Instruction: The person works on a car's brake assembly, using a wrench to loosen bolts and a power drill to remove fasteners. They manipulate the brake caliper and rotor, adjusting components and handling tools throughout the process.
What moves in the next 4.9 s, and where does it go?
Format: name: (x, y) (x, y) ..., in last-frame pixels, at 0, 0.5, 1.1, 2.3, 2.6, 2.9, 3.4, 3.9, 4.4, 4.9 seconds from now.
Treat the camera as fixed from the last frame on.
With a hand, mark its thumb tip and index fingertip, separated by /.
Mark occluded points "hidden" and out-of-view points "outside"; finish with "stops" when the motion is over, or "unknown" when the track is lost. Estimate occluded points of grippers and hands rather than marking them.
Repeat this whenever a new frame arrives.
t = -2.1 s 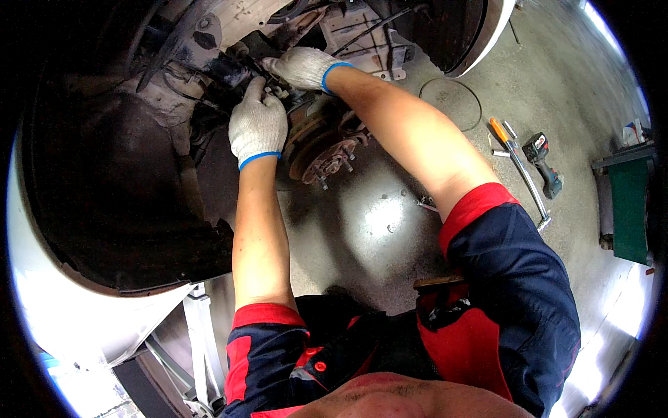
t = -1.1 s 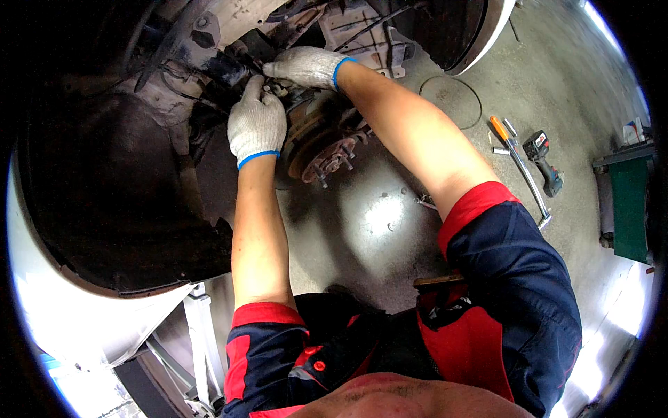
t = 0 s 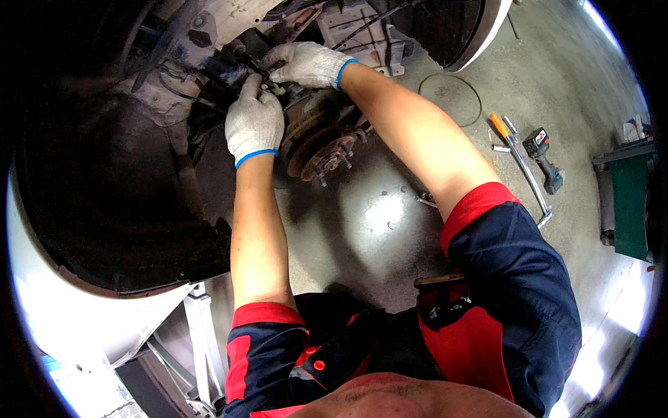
right hand: (270, 77)/(269, 64) (273, 73)/(271, 61) (265, 64)/(282, 68) (269, 72)/(277, 67) (271, 69)/(279, 64) (261, 67)/(283, 70) (263, 63)/(283, 64) (282, 72)/(272, 67) (261, 62)/(278, 62) (259, 71)/(273, 67)

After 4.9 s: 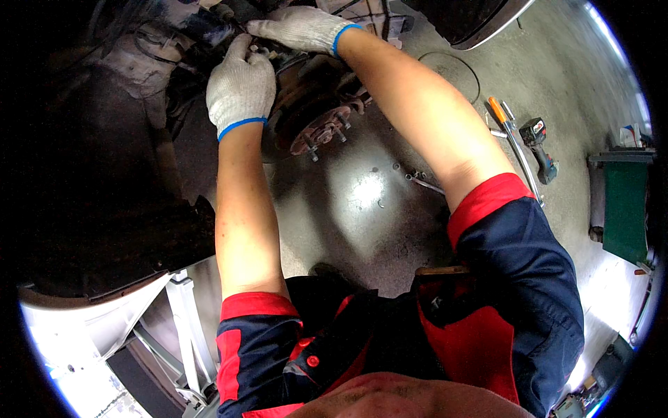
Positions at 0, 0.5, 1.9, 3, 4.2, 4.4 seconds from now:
left hand: (252, 54)/(248, 39) (258, 50)/(252, 34) (255, 45)/(244, 21) (255, 53)/(253, 30) stops
right hand: (252, 31)/(268, 29) (256, 32)/(268, 28) (282, 24)/(274, 17) (279, 23)/(280, 19) (286, 18)/(287, 10) (290, 6)/(287, 0)

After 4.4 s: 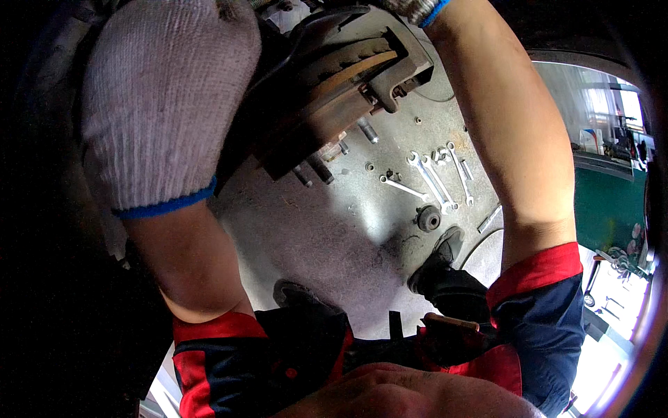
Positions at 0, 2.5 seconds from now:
right hand: outside (365, 165)/(361, 156)

